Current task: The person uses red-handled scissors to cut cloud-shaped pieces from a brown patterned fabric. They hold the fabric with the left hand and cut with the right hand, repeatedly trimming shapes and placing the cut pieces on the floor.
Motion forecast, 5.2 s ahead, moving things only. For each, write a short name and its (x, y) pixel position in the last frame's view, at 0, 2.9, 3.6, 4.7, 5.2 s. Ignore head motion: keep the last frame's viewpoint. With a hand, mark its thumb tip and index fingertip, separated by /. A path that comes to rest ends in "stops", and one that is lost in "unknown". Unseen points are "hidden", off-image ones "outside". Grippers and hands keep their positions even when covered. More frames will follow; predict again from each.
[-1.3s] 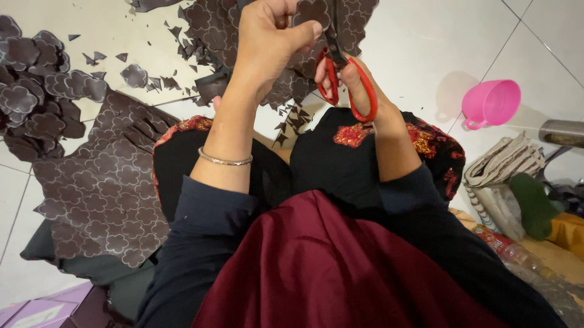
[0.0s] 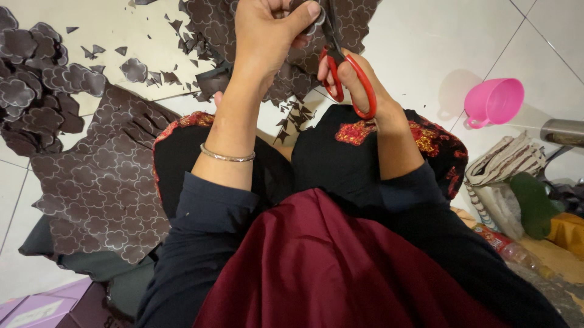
left hand: (313, 3)/(306, 18) outside outside outside outside
right hand: (343, 63)/(321, 76) (316, 81)/(320, 78) (314, 80)/(322, 81) (317, 78)/(324, 81) (320, 77)/(331, 86)

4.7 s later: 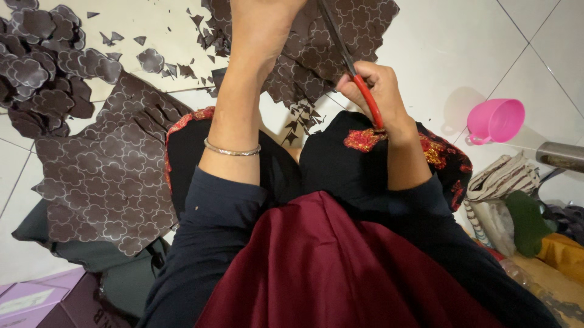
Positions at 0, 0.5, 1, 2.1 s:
red-handled scissors: (352, 70) (353, 71) (364, 65) (363, 68)
right hand: (336, 84)/(341, 88) (339, 84)/(347, 93) (354, 74)/(338, 74) (358, 72)/(343, 80)

